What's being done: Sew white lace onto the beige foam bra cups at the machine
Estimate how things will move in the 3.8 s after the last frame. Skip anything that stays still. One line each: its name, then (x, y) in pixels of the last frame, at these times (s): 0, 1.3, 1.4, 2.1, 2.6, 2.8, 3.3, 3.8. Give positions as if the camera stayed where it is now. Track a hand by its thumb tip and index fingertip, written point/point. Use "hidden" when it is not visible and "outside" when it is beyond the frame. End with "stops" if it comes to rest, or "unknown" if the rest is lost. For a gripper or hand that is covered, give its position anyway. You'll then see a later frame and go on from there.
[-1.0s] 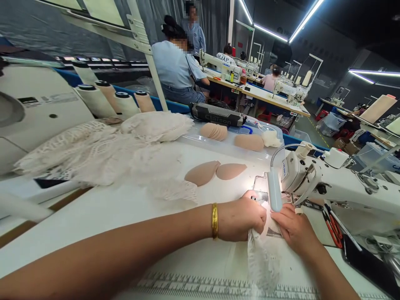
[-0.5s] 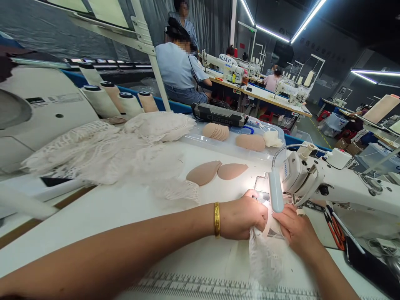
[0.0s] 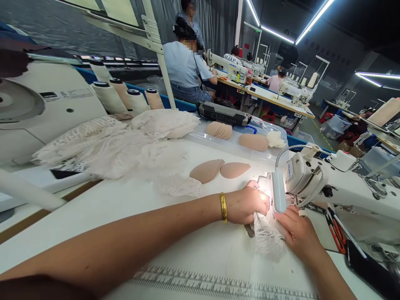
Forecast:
lace-covered beige bra cup: (267, 231) (272, 220) (272, 219) (270, 218) (269, 215) stops
right hand: (287, 222)/(273, 220) (291, 215)/(283, 213) (292, 217)/(283, 211) (289, 216)/(276, 207) (288, 219)/(274, 208) (287, 219)/(273, 208) (287, 219)/(275, 211) (290, 213)/(285, 206)

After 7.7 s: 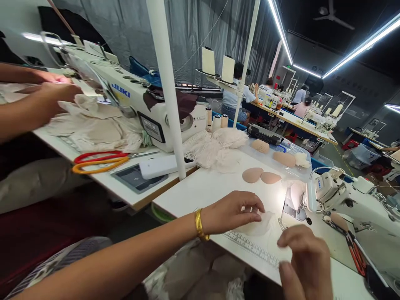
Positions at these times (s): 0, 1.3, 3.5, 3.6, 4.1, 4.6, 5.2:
white lace piece: (261, 227) (255, 243) (276, 197) (273, 196) (273, 196) (273, 196) (281, 199)
left hand: (261, 217)/(261, 216) (264, 261)/(265, 253) (286, 226)/(283, 227) (286, 220)/(282, 222) (285, 218)/(281, 220) (287, 220)/(284, 220) (291, 214)/(290, 215)

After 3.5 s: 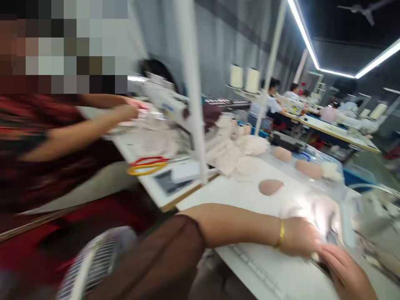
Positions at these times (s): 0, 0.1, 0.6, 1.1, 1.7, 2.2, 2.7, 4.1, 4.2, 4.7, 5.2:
beige foam bra cup: hidden hidden hidden hidden hidden hidden hidden (309, 256) (310, 257) (315, 257) (322, 261)
white lace piece: (300, 213) (295, 212) (295, 212) (295, 212) (306, 217) (306, 213) (306, 210) (290, 233) (290, 232) (296, 235) outside
left hand: (312, 254)/(308, 254) (312, 245)/(307, 247) (311, 243)/(305, 244) (314, 246)/(310, 246) (319, 238)/(317, 239) (317, 236)/(317, 237) (314, 228)/(316, 235) (297, 226)/(297, 226) (298, 226)/(298, 228) (309, 237)/(308, 236) outside
right hand: (329, 265)/(314, 254) (334, 261)/(319, 249) (334, 262)/(319, 251) (332, 261)/(318, 250) (335, 254)/(324, 249) (336, 257)/(323, 247) (335, 255)/(322, 241) (316, 264)/(325, 244) (317, 264)/(327, 245) (316, 265)/(328, 247) (326, 281)/(321, 260)

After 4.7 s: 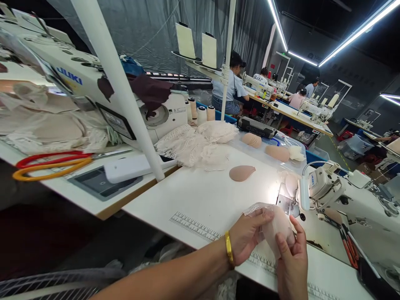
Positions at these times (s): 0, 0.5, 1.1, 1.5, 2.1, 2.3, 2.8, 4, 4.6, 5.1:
beige foam bra cup: (279, 227) (283, 232) (288, 237) (288, 231) (290, 224) (288, 220) (289, 220) (289, 220) (285, 216) (285, 209)
white lace piece: (265, 214) (291, 260) (279, 251) (282, 247) (282, 236) (281, 231) (282, 228) (286, 220) (282, 220) (283, 210)
left hand: (275, 213)/(275, 212) (281, 277)/(289, 280) (265, 226)/(275, 237) (268, 224)/(278, 233) (272, 218)/(273, 221) (271, 215)/(272, 215) unknown
right hand: (281, 233)/(291, 217) (289, 242)/(286, 228) (300, 224)/(289, 224) (301, 224)/(290, 218) (302, 222)/(291, 219) (302, 224)/(291, 221) (306, 222)/(298, 218) (305, 222)/(295, 221) (297, 222)/(288, 216) (300, 218)/(292, 209)

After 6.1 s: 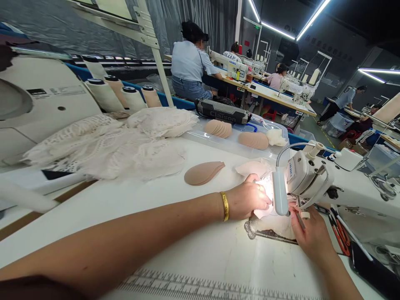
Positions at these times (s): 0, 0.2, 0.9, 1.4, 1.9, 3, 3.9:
beige foam bra cup: (266, 208) (266, 208) (266, 209) (269, 209) (269, 210) (256, 200) (254, 194)
white lace piece: (264, 210) (265, 211) (264, 212) (268, 212) (268, 213) (245, 188) (246, 186)
left hand: (253, 205)/(261, 213) (254, 206)/(261, 213) (250, 207)/(267, 213) (258, 214)/(260, 215) (264, 221)/(258, 222) (264, 214)/(260, 213) (267, 206)/(264, 208)
right hand: (293, 214)/(287, 207) (294, 213)/(288, 205) (294, 214)/(289, 208) (290, 218)/(284, 211) (282, 223)/(273, 221) (282, 216)/(276, 210) (284, 216)/(276, 214)

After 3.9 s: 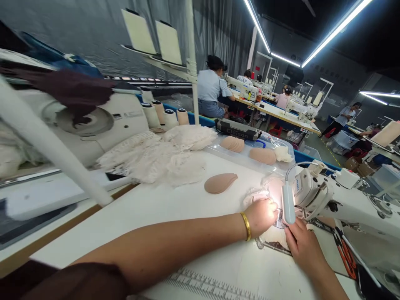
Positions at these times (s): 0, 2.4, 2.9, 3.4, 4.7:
white lace piece: hidden hidden (231, 241) (215, 179) (257, 238)
black thread snips: (321, 225) (321, 225) (316, 221) (311, 250) (335, 283)
right hand: (290, 229)/(282, 227) (319, 265)/(311, 249) (322, 233)/(319, 225) (316, 252)/(311, 248) (280, 283)/(283, 250)

